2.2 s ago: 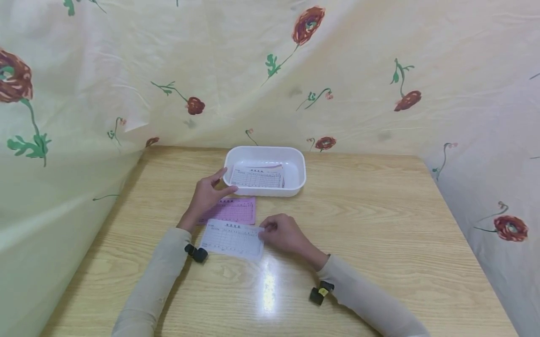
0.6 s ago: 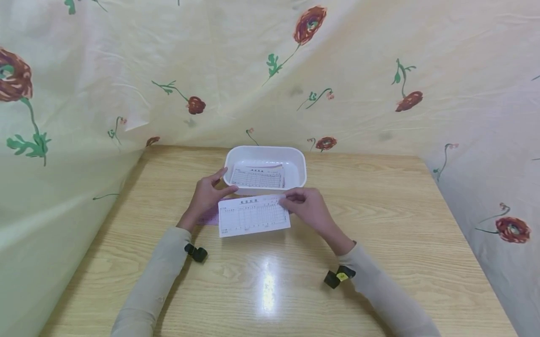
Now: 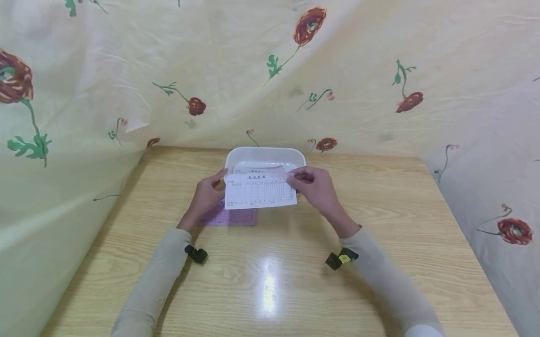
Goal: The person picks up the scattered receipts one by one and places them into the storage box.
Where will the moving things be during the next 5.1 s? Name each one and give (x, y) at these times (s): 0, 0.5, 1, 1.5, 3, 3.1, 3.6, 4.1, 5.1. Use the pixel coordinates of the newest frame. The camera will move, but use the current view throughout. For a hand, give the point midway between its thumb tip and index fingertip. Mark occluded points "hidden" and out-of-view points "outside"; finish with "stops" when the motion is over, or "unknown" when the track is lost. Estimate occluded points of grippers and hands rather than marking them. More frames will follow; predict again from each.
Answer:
white paper receipt: (260, 190) (263, 171) (266, 164) (262, 166) (257, 178) stops
right hand: (297, 178) (301, 162) (302, 154) (295, 157) (289, 155) (286, 158) (275, 183) (267, 202) (261, 208)

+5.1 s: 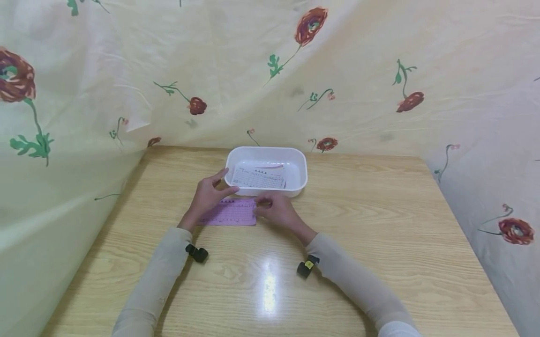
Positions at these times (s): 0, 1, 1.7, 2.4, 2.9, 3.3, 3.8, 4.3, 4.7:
pink paper receipt: (229, 212) (228, 215) (231, 220) (242, 226) (244, 222) (248, 218) (251, 207) (256, 184) (262, 170)
right hand: (262, 207) (258, 209) (262, 209) (273, 212) (273, 208) (281, 204) (287, 194) (294, 176) (300, 163)

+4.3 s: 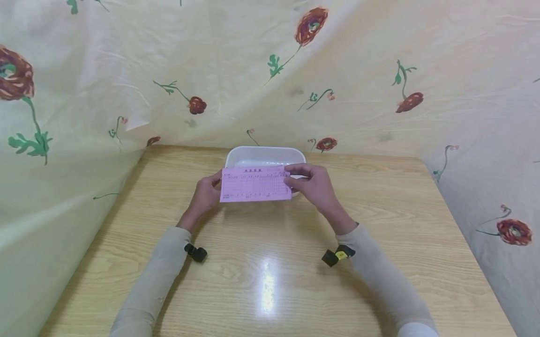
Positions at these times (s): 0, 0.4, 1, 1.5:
pink paper receipt: (256, 183) (262, 170) (265, 165) (264, 172)
right hand: (293, 176) (299, 163) (299, 158) (293, 163)

